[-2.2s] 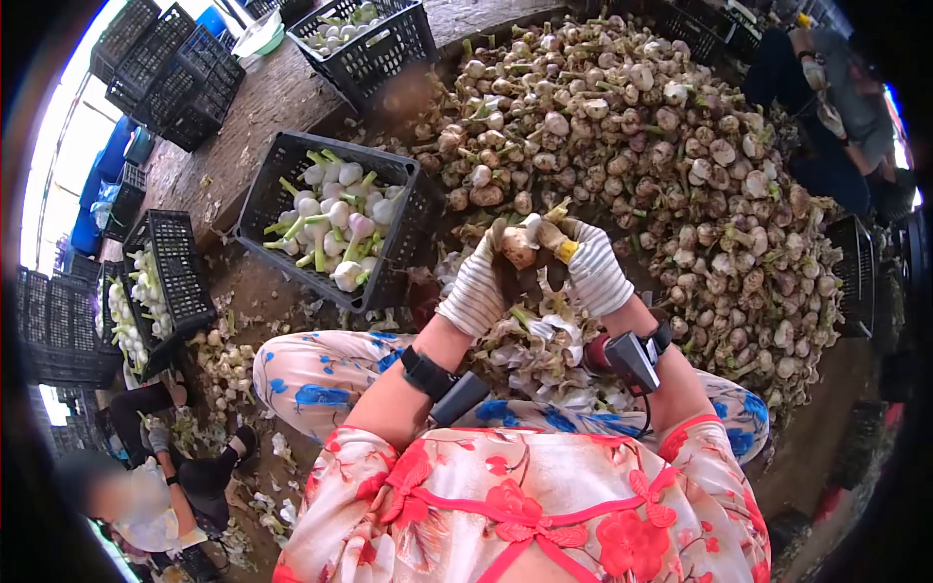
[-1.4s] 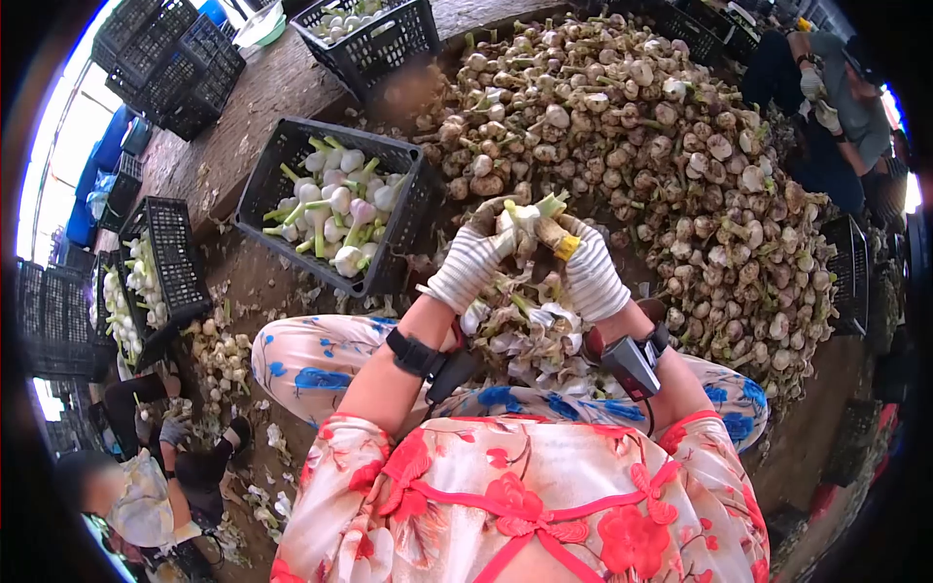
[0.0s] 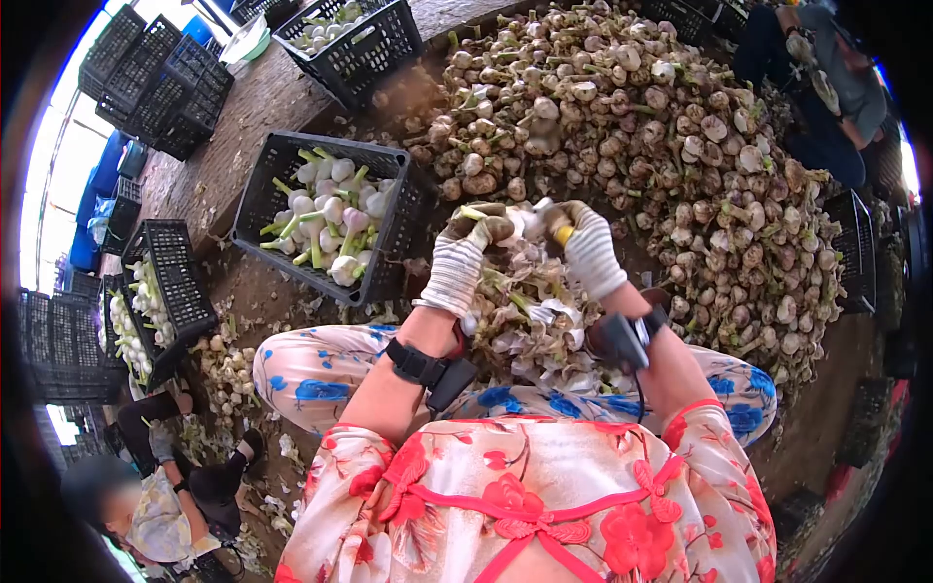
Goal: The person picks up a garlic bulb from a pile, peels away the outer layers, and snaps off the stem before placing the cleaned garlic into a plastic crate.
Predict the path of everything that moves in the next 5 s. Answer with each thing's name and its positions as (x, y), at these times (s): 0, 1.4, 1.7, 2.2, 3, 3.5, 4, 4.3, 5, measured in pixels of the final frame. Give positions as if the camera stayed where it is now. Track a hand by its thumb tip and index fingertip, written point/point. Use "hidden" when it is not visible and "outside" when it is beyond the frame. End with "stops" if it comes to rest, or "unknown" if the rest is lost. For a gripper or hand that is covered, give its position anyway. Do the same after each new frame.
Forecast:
white garlic bulb: (513, 223) (389, 43) hidden hidden hidden hidden hidden hidden hidden
pink-streaked garlic bulb: hidden hidden hidden (553, 222) (499, 234) (507, 227) (508, 229) (526, 238) (527, 246)
left hand: (501, 224)/(502, 211) (458, 230)/(456, 222) (471, 238)/(471, 230) (515, 258)/(500, 218) (503, 228)/(507, 218) (475, 210)/(517, 224) (514, 239)/(516, 222) (514, 250)/(517, 218) (527, 257)/(518, 208)
right hand: (551, 220)/(552, 221) (466, 62)/(460, 76) (613, 180)/(623, 179) (571, 198)/(567, 205) (526, 220)/(521, 217) (541, 220)/(532, 216) (527, 233)/(522, 212) (553, 208)/(536, 210) (542, 219)/(531, 217)

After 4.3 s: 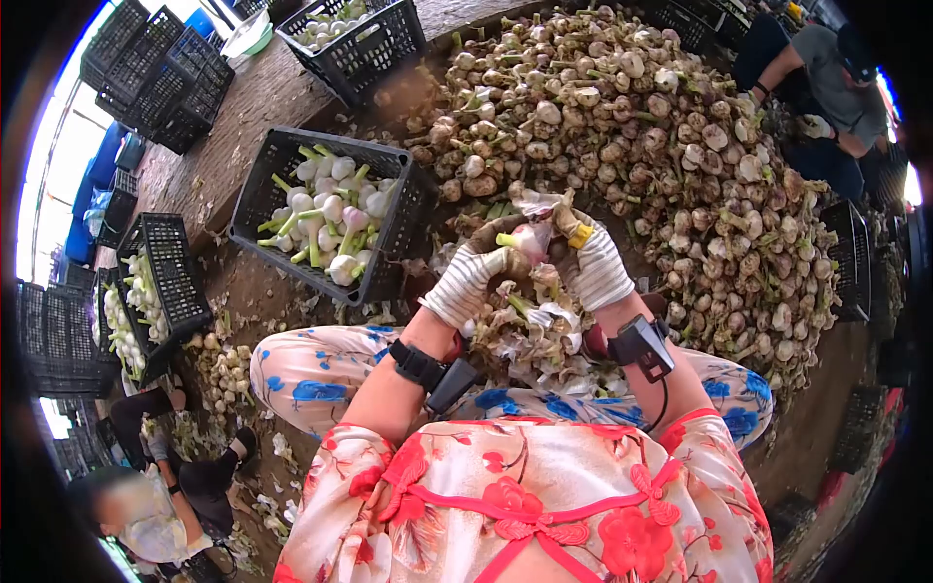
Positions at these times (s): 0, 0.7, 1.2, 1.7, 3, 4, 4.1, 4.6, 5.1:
pink-streaked garlic bulb: (531, 242) (531, 250) (523, 249) (507, 230) (515, 241) (504, 238) (501, 235) stops
left hand: (519, 253)/(522, 221) (531, 261)/(523, 212) (524, 256)/(529, 225) (503, 225)/(505, 205) (505, 219)/(511, 211) (491, 211)/(502, 203) (484, 209)/(495, 202) (474, 199)/(486, 197) (479, 199)/(492, 197)
right hand: (558, 213)/(541, 214) (547, 223)/(536, 221) (546, 242)/(551, 233) (540, 230)/(536, 227) (521, 249)/(528, 243) (519, 235)/(517, 240) (529, 230)/(515, 240) (529, 225)/(508, 249) (532, 224)/(514, 241)

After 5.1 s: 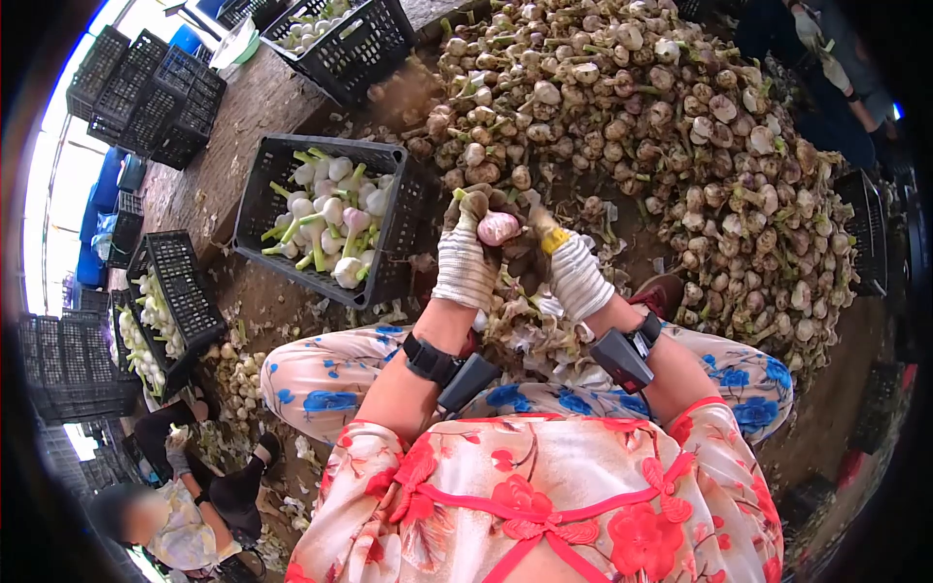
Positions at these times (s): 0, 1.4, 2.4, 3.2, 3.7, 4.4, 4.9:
left hand: (473, 195)/(488, 191) (487, 205)/(486, 199) (497, 243)/(496, 229) (505, 222)/(519, 212) (512, 223)/(524, 210) (516, 231)/(507, 212) (505, 229)/(505, 206)
right hand: (533, 217)/(516, 235) (506, 247)/(500, 210) (592, 210)/(592, 191) (526, 212)/(514, 216) (547, 230)/(536, 230) (543, 220)/(535, 207) (541, 227)/(534, 219)

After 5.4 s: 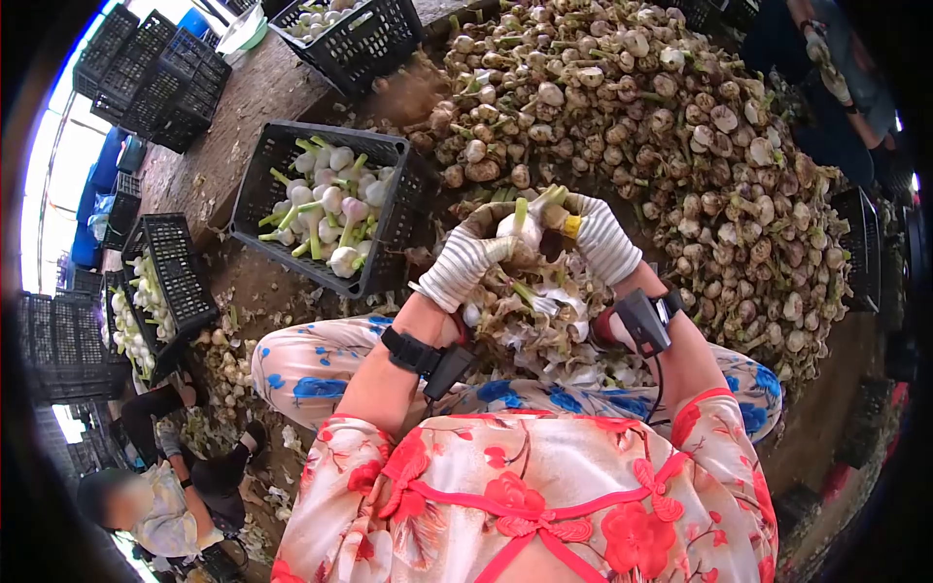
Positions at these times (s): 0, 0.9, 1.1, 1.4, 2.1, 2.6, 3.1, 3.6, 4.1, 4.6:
garlic bulb with green stem: (519, 236) (489, 211) (484, 226) (411, 110) hidden hidden hidden hidden hidden hidden
garlic bulb with thick green stem: hidden hidden hidden hidden hidden hidden (475, 209) (496, 194) (520, 229) (517, 218)
left hand: (521, 242)/(518, 208) (463, 194)/(484, 184) (464, 207)/(477, 204) (380, 129)/(405, 127) (464, 178)/(458, 173) (446, 231)/(446, 225) (467, 241)/(448, 225) (517, 213)/(492, 165) (510, 211)/(528, 206) (526, 223)/(516, 192)
right hand: (546, 210)/(536, 208) (558, 264)/(556, 250) (566, 259)/(569, 251) (560, 260)/(565, 243) (512, 183)/(512, 174) (527, 217)/(534, 218) (476, 211)/(476, 200) (509, 176)/(503, 177) (548, 224)/(538, 214) (560, 220)/(554, 201)

